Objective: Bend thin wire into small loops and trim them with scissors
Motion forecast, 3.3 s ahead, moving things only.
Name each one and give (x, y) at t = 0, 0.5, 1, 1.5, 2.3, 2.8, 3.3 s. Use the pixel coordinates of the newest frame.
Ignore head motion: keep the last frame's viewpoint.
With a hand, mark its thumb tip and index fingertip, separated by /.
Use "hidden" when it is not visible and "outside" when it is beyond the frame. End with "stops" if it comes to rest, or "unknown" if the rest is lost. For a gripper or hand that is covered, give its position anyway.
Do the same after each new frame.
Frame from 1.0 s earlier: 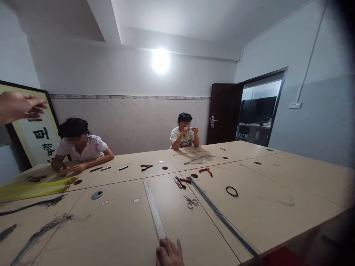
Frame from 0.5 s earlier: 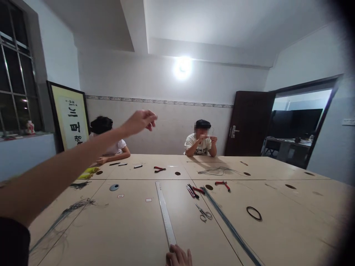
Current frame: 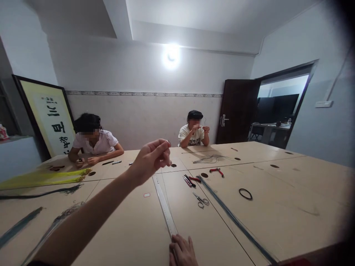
thin wire: (168, 151) (182, 199) (217, 219) (216, 222) (204, 233) (188, 188) (170, 206)
left hand: (171, 141)/(170, 149) (188, 179)/(191, 192) (208, 211)/(221, 216) (211, 220)/(216, 219) (203, 240)/(213, 236) unknown
right hand: (168, 252)/(170, 248) (172, 243)/(171, 244) (227, 209)/(214, 212) (217, 215)/(215, 222) (202, 215)/(200, 223) (189, 172)/(189, 177) (169, 191)/(171, 196)

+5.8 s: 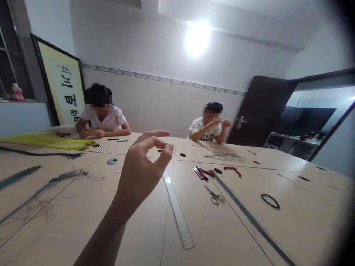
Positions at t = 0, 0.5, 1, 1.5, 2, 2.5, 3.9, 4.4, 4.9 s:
thin wire: (174, 152) (172, 148) (187, 158) (191, 158) (197, 165) (197, 164) (190, 154) (185, 149) (179, 144)
red-handled pliers: (206, 172) (206, 172) (206, 172) (206, 172) (206, 172) (206, 172) (206, 172) (201, 173) (198, 173)
left hand: (171, 145)/(171, 155) (168, 141)/(168, 150) (184, 150)/(183, 156) (187, 154)/(190, 158) (194, 159)/(195, 165) (194, 157)/(197, 162) (182, 158)/(183, 162) (179, 151)/(180, 159) (172, 145)/(175, 151)

